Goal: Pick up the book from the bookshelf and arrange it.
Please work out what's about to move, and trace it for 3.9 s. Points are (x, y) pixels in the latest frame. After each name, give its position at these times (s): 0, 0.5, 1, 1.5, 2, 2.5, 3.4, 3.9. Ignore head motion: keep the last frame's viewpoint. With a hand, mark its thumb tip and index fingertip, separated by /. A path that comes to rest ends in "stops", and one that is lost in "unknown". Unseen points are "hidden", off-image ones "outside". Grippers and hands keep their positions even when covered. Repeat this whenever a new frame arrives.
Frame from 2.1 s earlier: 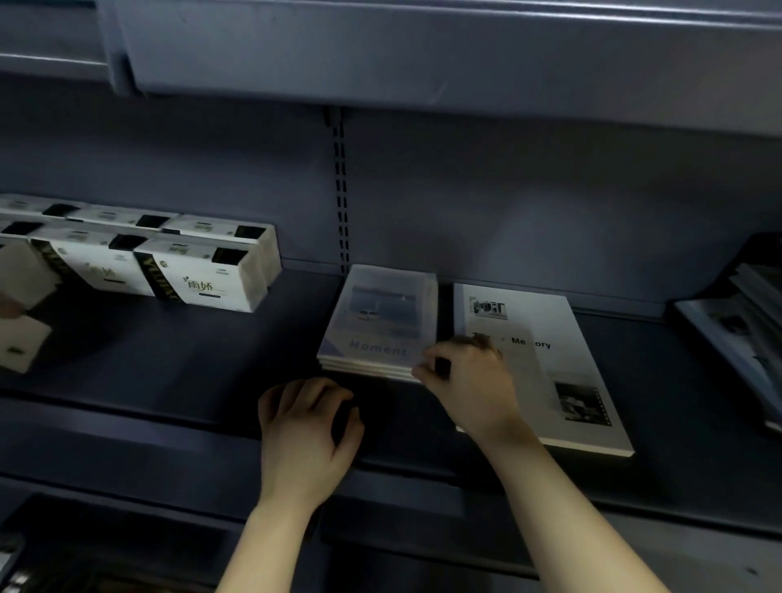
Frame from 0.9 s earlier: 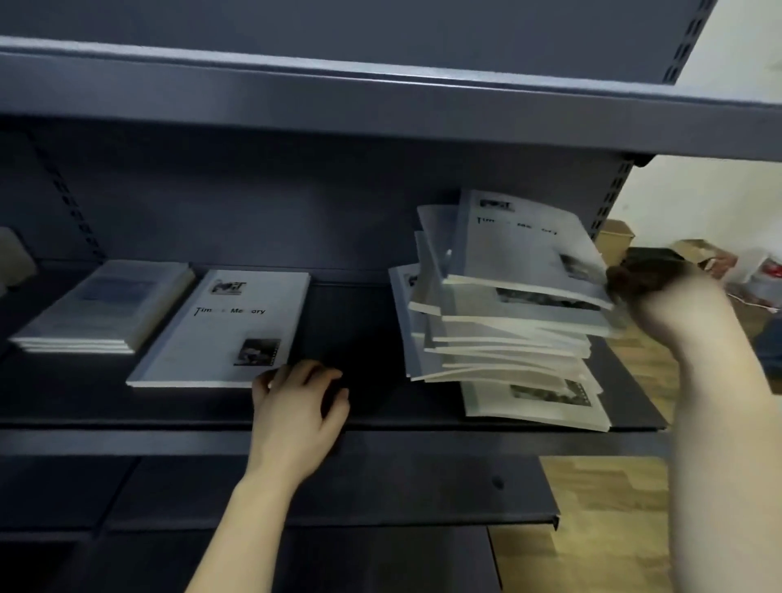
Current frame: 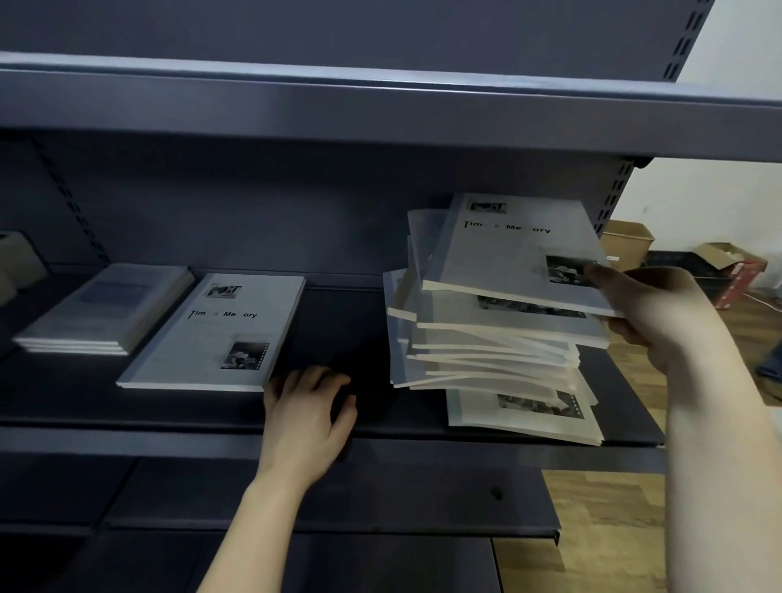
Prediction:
white Time Memory notebook with small photo: (518, 249) (524, 230) (347, 234) (208, 315) (201, 331) (195, 325) (204, 323) (215, 322)
left hand: (348, 400)/(344, 391) (335, 401)/(332, 389) (223, 399)/(230, 387) (86, 398)/(102, 383) (76, 388)/(94, 377) (82, 387)/(99, 379) (80, 389)/(96, 381) (92, 371)/(113, 358)
right hand: (586, 261)/(595, 292) (591, 248)/(602, 240) (419, 239)/(423, 231) (261, 320)/(258, 317) (241, 359)/(266, 342) (221, 389)/(241, 357) (229, 384)/(244, 365) (254, 344)/(267, 321)

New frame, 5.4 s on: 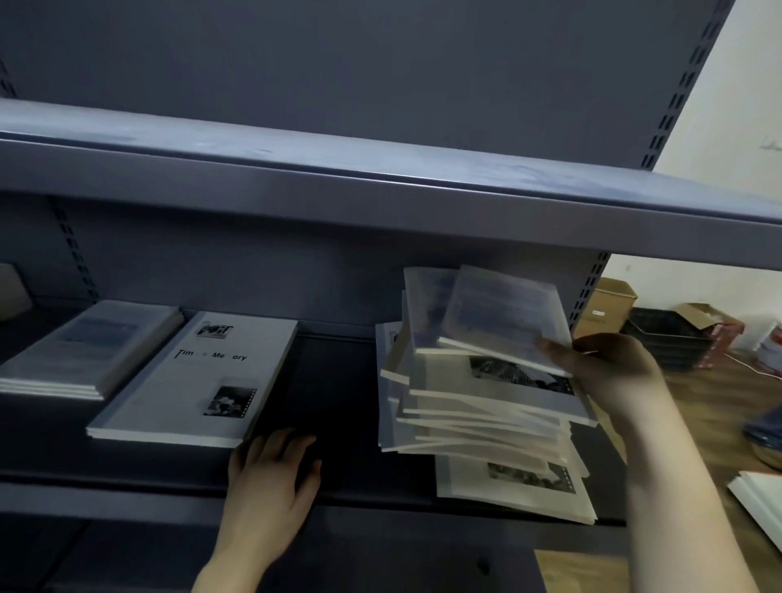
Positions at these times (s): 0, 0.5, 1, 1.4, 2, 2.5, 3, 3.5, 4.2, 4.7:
small blue lighthouse notebook: (506, 317) (508, 323) (400, 311) (259, 336) (145, 371) (120, 370) (101, 355) (88, 340) stops
left hand: (313, 467)/(309, 453) (305, 470)/(303, 455) (228, 452)/(234, 434) (88, 448)/(105, 433) outside/(5, 428) outside outside outside outside outside/(6, 413)
right hand: (535, 333)/(568, 383) (549, 344)/(564, 330) (437, 336)/(447, 310) (267, 356)/(281, 344) (137, 385)/(163, 374) (110, 384)/(129, 375) (86, 390)/(101, 358) (73, 380)/(92, 364) (72, 378)/(89, 368) (88, 365)/(101, 344)

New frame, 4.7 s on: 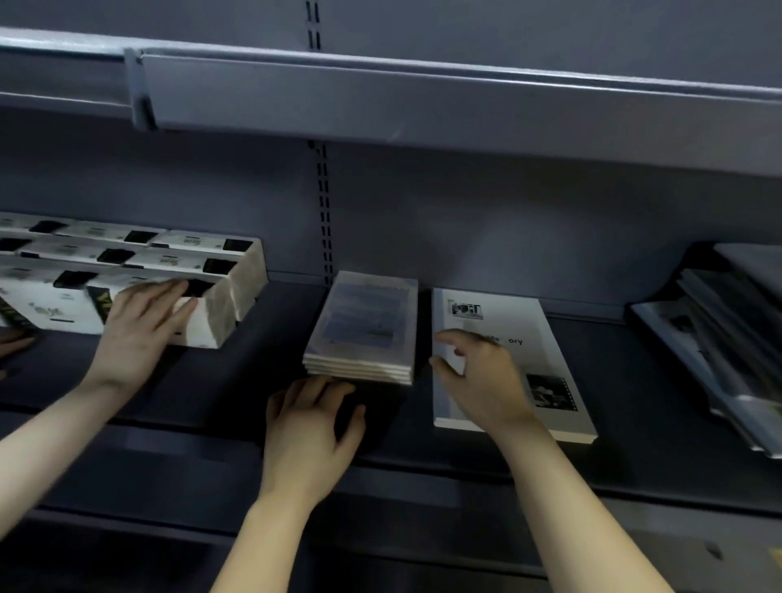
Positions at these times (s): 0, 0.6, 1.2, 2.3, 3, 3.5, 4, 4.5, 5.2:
small blue Fine Day notebook: (755, 269) (755, 269) (755, 269) outside outside outside (558, 315) (431, 335) (376, 318)
left hand: (355, 411)/(346, 399) (563, 405)/(544, 394) (732, 448)/(689, 432) (718, 466)/(678, 450) (740, 476)/(693, 454) (688, 467)/(652, 448) (480, 448)/(466, 431) (366, 426)/(362, 411) (349, 411)/(343, 401)
right hand: (431, 353)/(428, 331) (752, 304)/(741, 282) outside outside outside outside (658, 353)/(654, 330) (484, 356)/(483, 341) (406, 348)/(412, 340)

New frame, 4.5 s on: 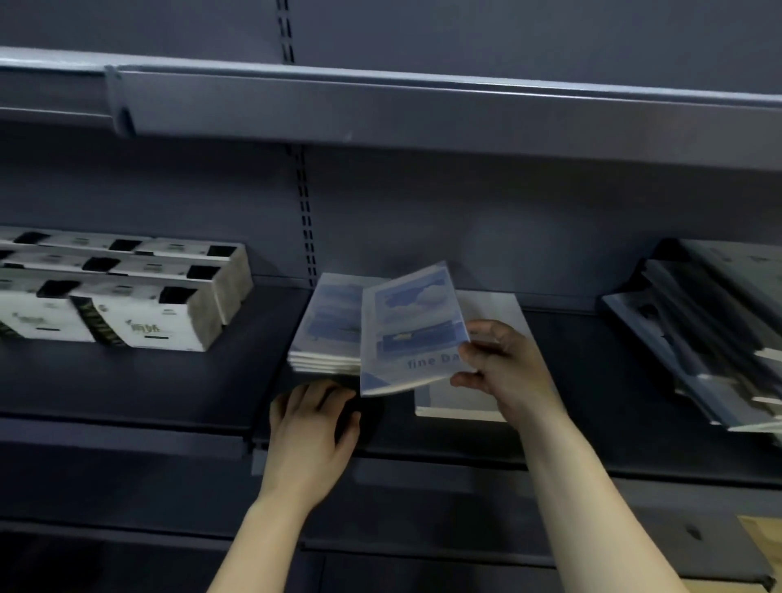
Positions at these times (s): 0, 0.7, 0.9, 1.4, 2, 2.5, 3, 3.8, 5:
small blue Fine Day notebook: (413, 331) (359, 316) (350, 315) stops
white Time Memory notebook with large landscape photo: (745, 279) (745, 279) (745, 279) (745, 279) (745, 279) (745, 279) (745, 279) (741, 302) (719, 289)
left hand: (351, 416)/(347, 404) (334, 404)/(329, 395) (335, 404)/(329, 394) (335, 404)/(329, 395) (337, 405)/(329, 398) (420, 404)/(406, 389) (630, 434)/(597, 418) (704, 455)/(660, 438) (670, 452)/(630, 431)
right hand: (461, 346)/(459, 332) (388, 342)/(394, 335) (378, 362)/(384, 330) (376, 359)/(387, 346) (381, 348)/(386, 341) (536, 302)/(534, 288) outside outside outside

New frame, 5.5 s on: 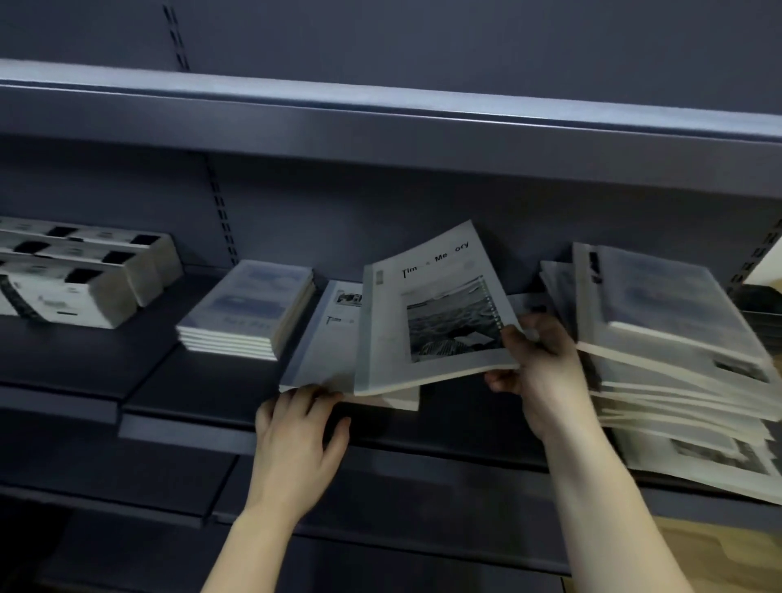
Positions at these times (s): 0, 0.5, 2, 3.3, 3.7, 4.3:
white Time Memory notebook with large landscape photo: (434, 315) (379, 337) (363, 339) (369, 336) stops
small blue Fine Day notebook: (678, 300) (678, 300) (678, 300) (678, 300) (645, 298) (651, 301)
left hand: (340, 421)/(337, 408) (272, 413)/(278, 402) (275, 401)/(271, 399) (456, 402)/(438, 387) (539, 441)/(511, 425) (538, 441)/(507, 423)
right hand: (510, 327)/(508, 325) (422, 356)/(428, 354) (403, 363)/(413, 386) (676, 303)/(668, 300) (749, 326)/(770, 363) (758, 338)/(766, 366)

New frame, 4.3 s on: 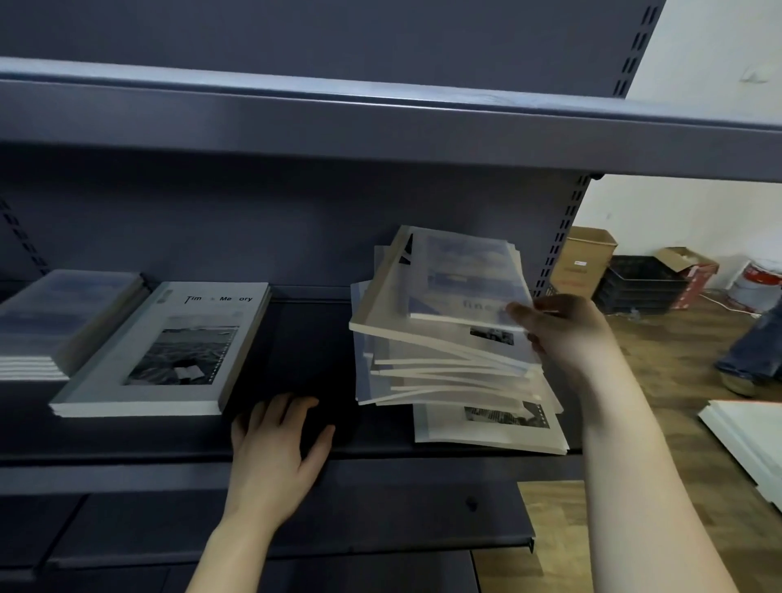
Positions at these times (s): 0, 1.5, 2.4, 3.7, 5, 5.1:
small blue Fine Day notebook: (467, 276) (345, 274) (129, 338) (68, 316) (59, 310) (57, 310)
left hand: (326, 428)/(312, 413) (230, 432)/(227, 418) outside outside stops
right hand: (509, 301)/(525, 327) (385, 283)/(390, 286) (113, 350)/(123, 349) (50, 353)/(61, 341) (29, 353)/(57, 348) (26, 352)/(57, 351)

